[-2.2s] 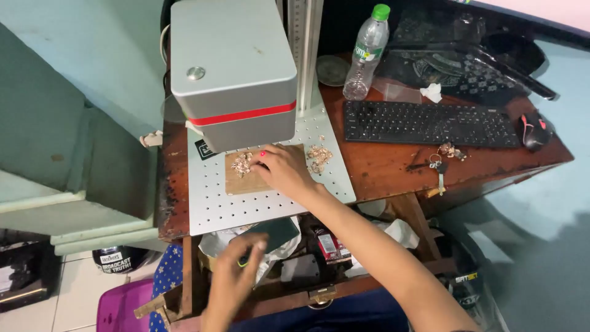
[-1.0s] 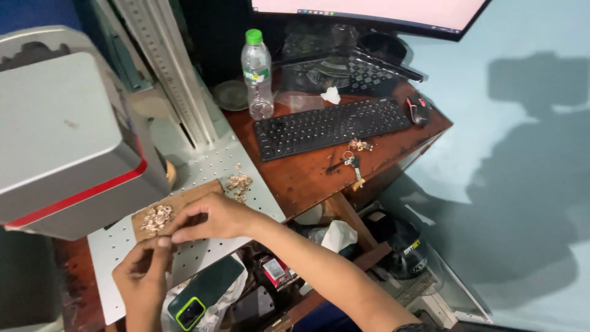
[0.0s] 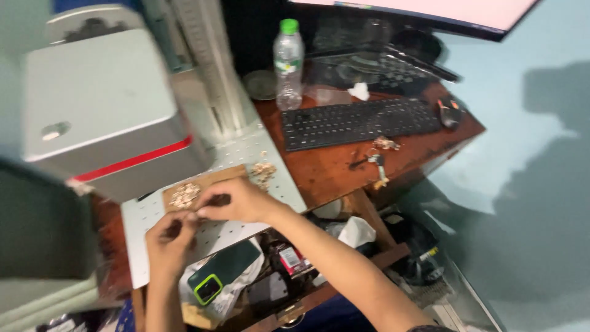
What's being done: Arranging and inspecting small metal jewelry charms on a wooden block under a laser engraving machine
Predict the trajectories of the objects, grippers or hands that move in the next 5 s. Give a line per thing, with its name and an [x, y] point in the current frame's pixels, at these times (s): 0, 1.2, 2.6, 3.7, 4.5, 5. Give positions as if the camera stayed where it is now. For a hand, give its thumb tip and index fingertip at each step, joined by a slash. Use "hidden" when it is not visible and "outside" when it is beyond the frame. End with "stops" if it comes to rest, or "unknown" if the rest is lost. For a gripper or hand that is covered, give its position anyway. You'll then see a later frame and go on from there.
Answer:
small rose-gold charm: [196, 215] [206, 197] [218, 193] [221, 193] [219, 193] [215, 195]
left hand: [194, 215]/[196, 218] [132, 208]/[163, 209] stops
right hand: [200, 214]/[197, 208] [211, 199]/[214, 197] [212, 199]/[213, 186] [213, 186]/[217, 174] [216, 193]/[219, 182] [216, 195]/[213, 187]

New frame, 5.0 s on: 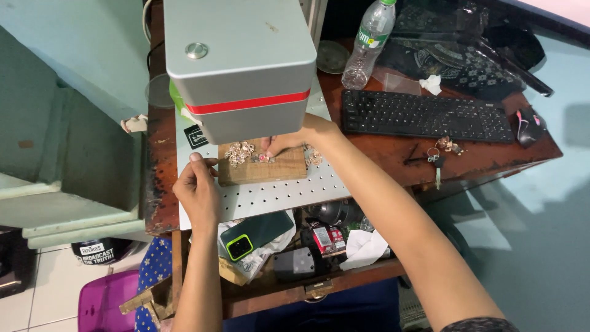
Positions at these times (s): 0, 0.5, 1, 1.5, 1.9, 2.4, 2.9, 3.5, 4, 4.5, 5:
left hand: [195, 155]/[218, 163] [194, 155]/[217, 163] [193, 155]/[218, 162] [194, 154]/[218, 163] [194, 154]/[218, 162] [210, 160]/[219, 174] [267, 176]/[264, 167] [265, 176]/[263, 167] [268, 176]/[265, 168] [238, 180]/[204, 152] [239, 192]/[218, 168]
right hand: [265, 158]/[262, 150] [265, 158]/[262, 152] [264, 160]/[264, 152] [259, 158]/[261, 151] [257, 160]/[262, 153] [261, 165]/[262, 155] [284, 169]/[284, 161] [272, 169]/[271, 159] [258, 151]/[257, 141] [287, 163]/[289, 134] [291, 182]/[301, 149]

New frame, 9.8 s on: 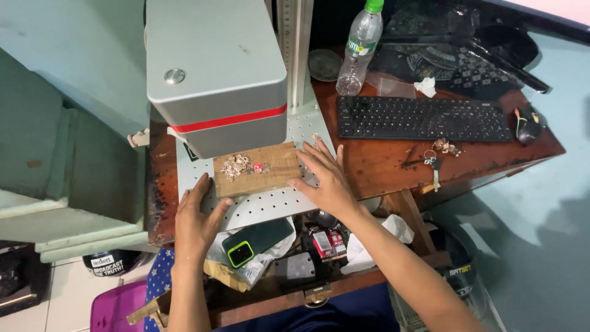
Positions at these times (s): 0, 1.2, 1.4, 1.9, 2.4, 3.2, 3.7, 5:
small rose-gold charm: [258, 168] [271, 244] [277, 253] [282, 280] [294, 302] [307, 145] hidden hidden
left hand: [233, 200]/[206, 176] [270, 250]/[269, 236] [276, 257]/[278, 252] [274, 278]/[286, 279] [285, 291]/[301, 296] [207, 197]/[212, 191] [232, 181]/[229, 178] [258, 178]/[255, 168]
right hand: [287, 182]/[295, 153] [274, 241]/[271, 241] [279, 254]/[279, 233] [287, 287]/[289, 256] [307, 307]/[310, 273] [313, 149]/[309, 140] [253, 178]/[250, 173] [260, 179]/[260, 176]

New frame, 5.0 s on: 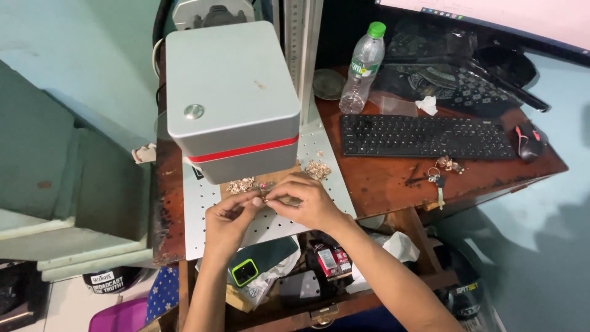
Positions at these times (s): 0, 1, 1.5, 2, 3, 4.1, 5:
small rose-gold charm: [264, 199] [263, 186] stops
left hand: [265, 199]/[261, 189] [264, 203]/[264, 197] [266, 202]/[264, 195] [267, 204]/[264, 199] [251, 195]/[250, 195] [247, 219]/[217, 188] [251, 218]/[217, 190]
right hand: [267, 200]/[267, 198] [263, 190]/[260, 185] [259, 186]/[261, 179] [259, 182]/[261, 174] [262, 182]/[264, 178] [295, 212]/[302, 163] [294, 208]/[298, 163]

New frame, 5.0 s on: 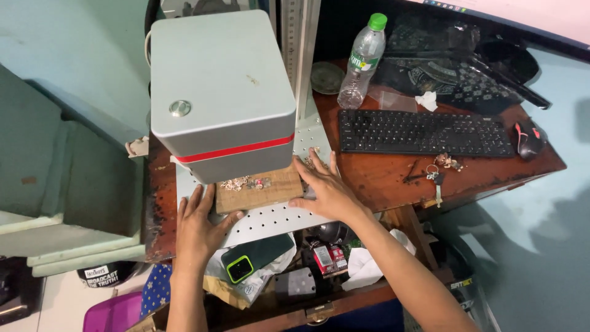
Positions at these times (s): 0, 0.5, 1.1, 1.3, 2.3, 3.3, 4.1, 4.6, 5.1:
left hand: [245, 215]/[211, 185] [248, 215]/[213, 184] [244, 215]/[209, 181] [244, 215]/[209, 181] [244, 214]/[212, 181] [244, 212]/[212, 181] [242, 213]/[211, 182] [246, 217]/[203, 180] [242, 220]/[193, 180]
right hand: [290, 205]/[295, 159] [288, 208]/[293, 161] [291, 210]/[298, 159] [293, 212]/[298, 159] [292, 210]/[297, 164] [292, 211]/[298, 166] [294, 212]/[298, 167] [303, 200]/[308, 174] outside/[538, 325]

